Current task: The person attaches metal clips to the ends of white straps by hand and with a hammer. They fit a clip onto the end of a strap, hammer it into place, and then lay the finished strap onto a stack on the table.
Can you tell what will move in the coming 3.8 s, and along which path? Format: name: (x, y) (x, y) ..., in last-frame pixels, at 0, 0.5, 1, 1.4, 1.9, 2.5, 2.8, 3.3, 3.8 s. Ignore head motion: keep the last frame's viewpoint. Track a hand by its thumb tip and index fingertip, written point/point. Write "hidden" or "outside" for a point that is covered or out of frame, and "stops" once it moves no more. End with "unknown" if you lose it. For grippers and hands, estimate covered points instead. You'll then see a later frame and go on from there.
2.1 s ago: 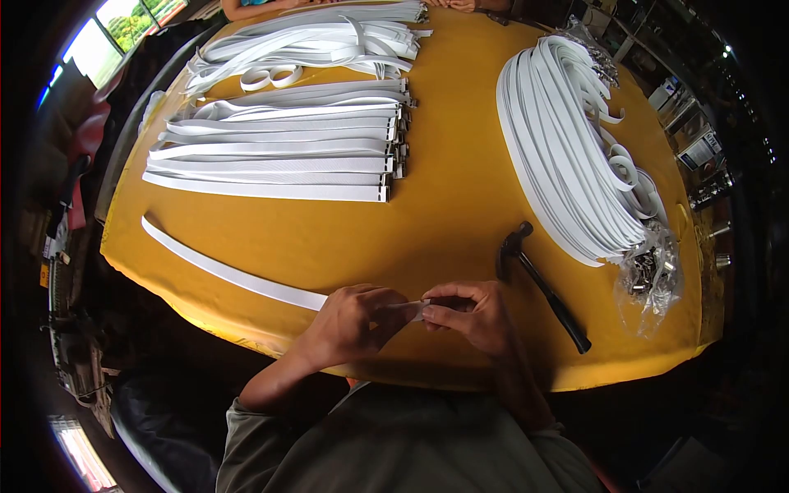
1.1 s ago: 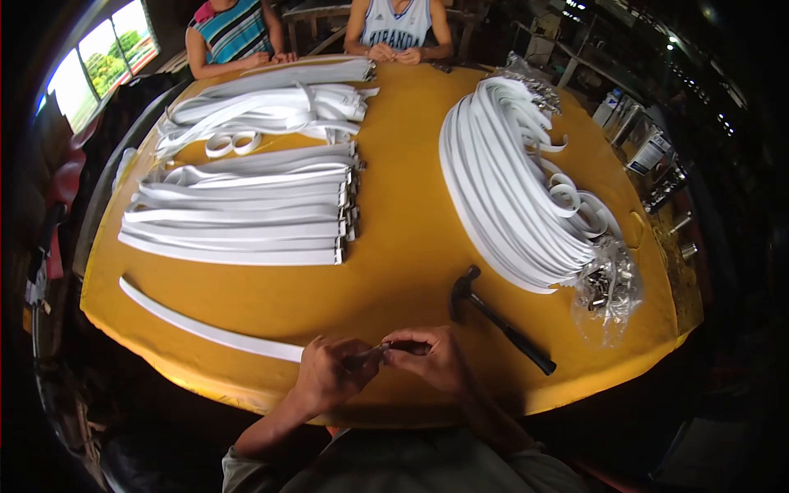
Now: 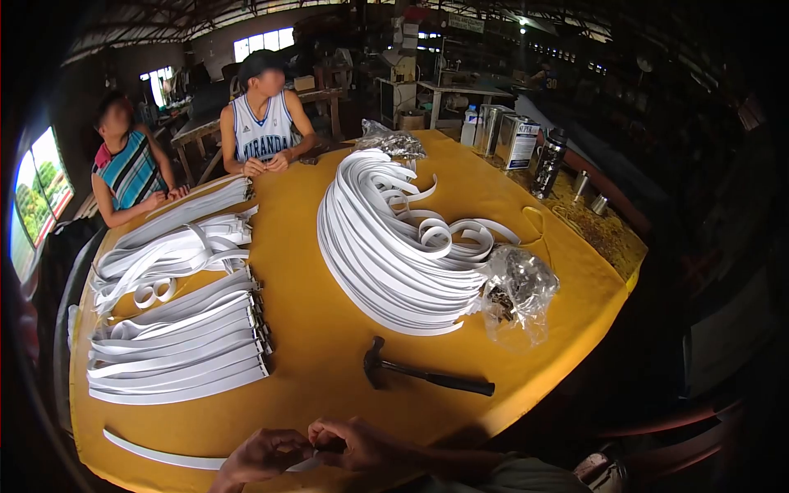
white strap: (191, 461) (193, 464) (191, 468) (195, 470) (198, 466) (206, 466) (209, 466) stops
small metal clip: hidden hidden hidden hidden (315, 432) (315, 429) (315, 428) (319, 428) (327, 411)
left hand: (308, 454)/(311, 451) (304, 456)/(308, 453) (305, 451)/(310, 446) (310, 452)/(316, 451) (303, 438)/(303, 439) (304, 440)/(306, 443) (310, 438)/(308, 441) (315, 438)/(313, 440) (323, 429)/(316, 414)
right hand: (318, 458)/(310, 436) (321, 461)/(307, 439) (323, 454)/(309, 430) (322, 454)/(309, 433) (321, 445)/(315, 415) (324, 441)/(327, 417) (324, 437)/(328, 422) (323, 435)/(319, 419) (330, 412)/(327, 403)

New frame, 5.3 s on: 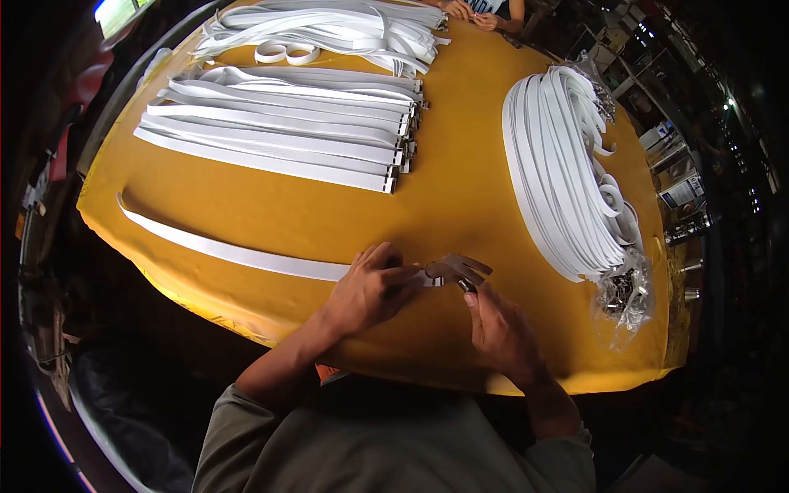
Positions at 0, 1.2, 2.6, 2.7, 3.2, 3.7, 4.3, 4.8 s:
white strap: (263, 260) (268, 261) (386, 277) (355, 265) (245, 155) (242, 152) (263, 145) (263, 145)
small metal clip: (435, 280) (440, 279) hidden hidden (443, 177) (393, 172) stops
black claw hammer: (477, 293) (486, 286) (550, 280) stops
left hand: (415, 288)/(421, 269) (418, 288)/(422, 268) (195, 219)/(185, 238) (163, 203)/(154, 220) (180, 134)/(159, 136) (189, 135)/(172, 125) (185, 131)/(167, 116) (461, 167)/(482, 133)
right hand: (466, 298)/(476, 299) (479, 287)/(485, 288) (590, 289)/(590, 284) (585, 282)/(584, 277) (435, 181)/(435, 173) (386, 179)/(390, 163) (539, 231)/(542, 222) (534, 238)/(538, 227)

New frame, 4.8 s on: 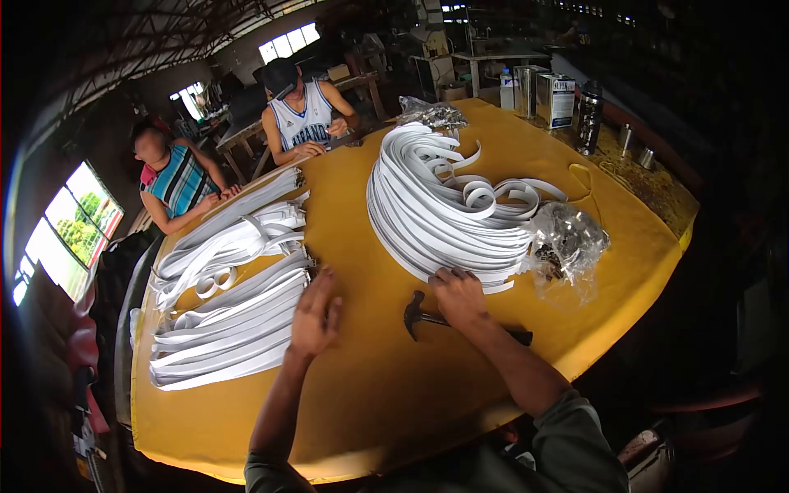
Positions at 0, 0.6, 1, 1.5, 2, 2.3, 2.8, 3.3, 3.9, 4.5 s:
white strap: (378, 234) (377, 232) (370, 244) (318, 439) (344, 426) (293, 429) (289, 426) (290, 425) (284, 423) (282, 423)
left hand: (337, 301)/(329, 272) (412, 282)/(413, 255) (388, 279)/(388, 266) (154, 407)/(143, 381) (251, 440)/(214, 412) (272, 425)/(250, 400) (340, 412)/(328, 392) (389, 409)/(383, 381) (390, 398)/(380, 382) (392, 398)/(383, 381)
right hand: (443, 291)/(438, 282) (434, 298)/(433, 289) (447, 310)/(435, 298) (481, 375)/(476, 367) (439, 383)/(436, 375) (362, 405)/(356, 391) (404, 392)/(395, 380) (413, 395)/(388, 379) (398, 395)/(390, 384) outside

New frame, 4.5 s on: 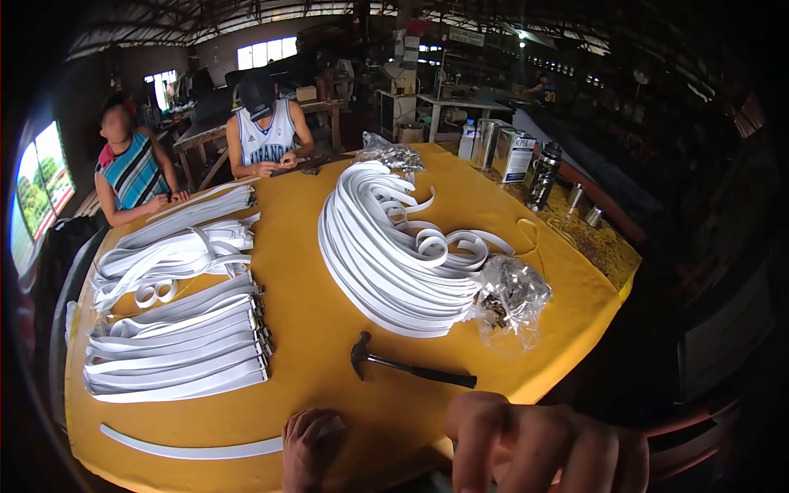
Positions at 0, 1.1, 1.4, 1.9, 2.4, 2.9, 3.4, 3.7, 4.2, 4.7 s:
white strap: (175, 383) (175, 383) (175, 383) (174, 383) (152, 397) (171, 391) (212, 343) (224, 329) (197, 291) (186, 279)
small metal clip: (264, 362) (264, 362) (264, 362) (264, 362) (258, 358) (277, 341) (295, 323) (281, 276) hidden hidden
left hand: (341, 435)/(332, 418) (327, 431)/(316, 412) (226, 374)/(222, 366) (223, 382)/(220, 370) (231, 375)/(227, 366) (206, 372)/(197, 358) (141, 328)/(164, 343) (143, 286)/(172, 295) (227, 283)/(248, 296) (204, 274)/(224, 289)
right hand: outside outside/(438, 468) outside/(457, 447) (397, 452)/(405, 439) (265, 375)/(250, 355) (251, 310)/(260, 308) (282, 262)/(284, 289) (295, 251)/(282, 276) (247, 314)/(253, 315) (243, 339)/(264, 339)

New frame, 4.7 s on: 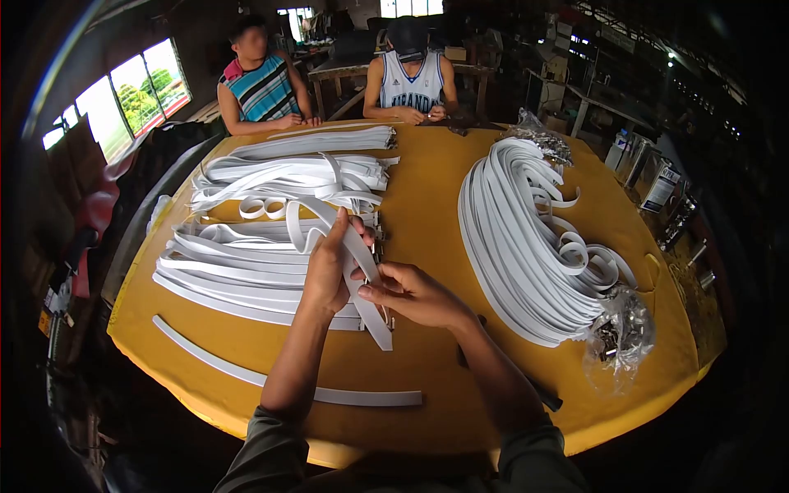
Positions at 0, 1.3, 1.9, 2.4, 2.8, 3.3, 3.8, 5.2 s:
white strap: (314, 207) (467, 257) (544, 238) (533, 278) (369, 308) (248, 318) (240, 329) (268, 316)
left hand: (340, 208)/(359, 230) (397, 280)/(384, 269) (304, 285)/(302, 274) (161, 284)/(173, 271) (135, 298)/(136, 309) (154, 278)/(143, 272) (178, 290)/(168, 281) (182, 275)/(168, 273)
right hand: (362, 289)/(384, 295) (488, 202)/(471, 203) (599, 210)/(583, 223) (609, 266)/(606, 222) (588, 291)/(579, 256) (429, 319)/(418, 309) (446, 309)/(439, 303) (413, 320)/(408, 314)

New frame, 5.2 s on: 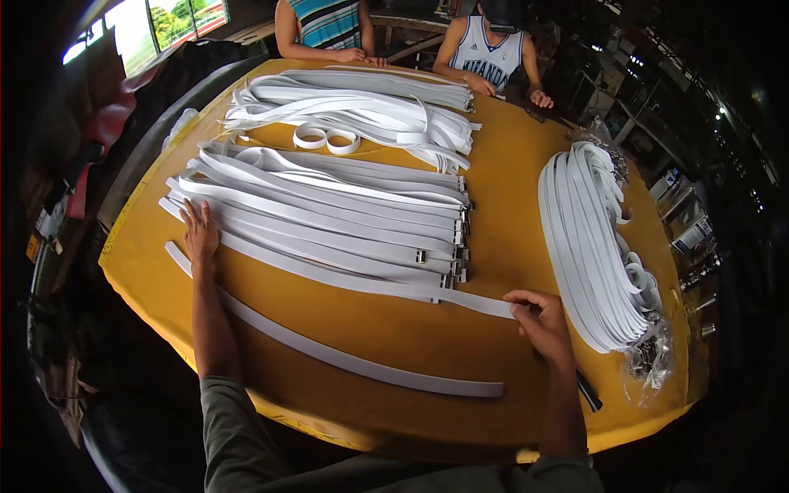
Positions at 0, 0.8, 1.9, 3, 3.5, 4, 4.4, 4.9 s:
white strap: (339, 276) (306, 272) stops
small metal clip: hidden hidden hidden hidden hidden (644, 371) (571, 351) (517, 372)
left hand: (206, 203)/(186, 198) (210, 203)/(187, 197) (214, 201)/(192, 201) (376, 295)/(373, 267) (483, 401)/(496, 381) (486, 397)/(492, 378) (480, 395)/(485, 374) (481, 389)/(484, 377)
right hand: (514, 308)/(507, 300) (444, 306)/(443, 298) (469, 262)/(472, 257) (549, 320)/(549, 309) (628, 366)/(632, 360) (642, 365)/(649, 358) (579, 353)/(578, 343) (521, 376)/(516, 365)

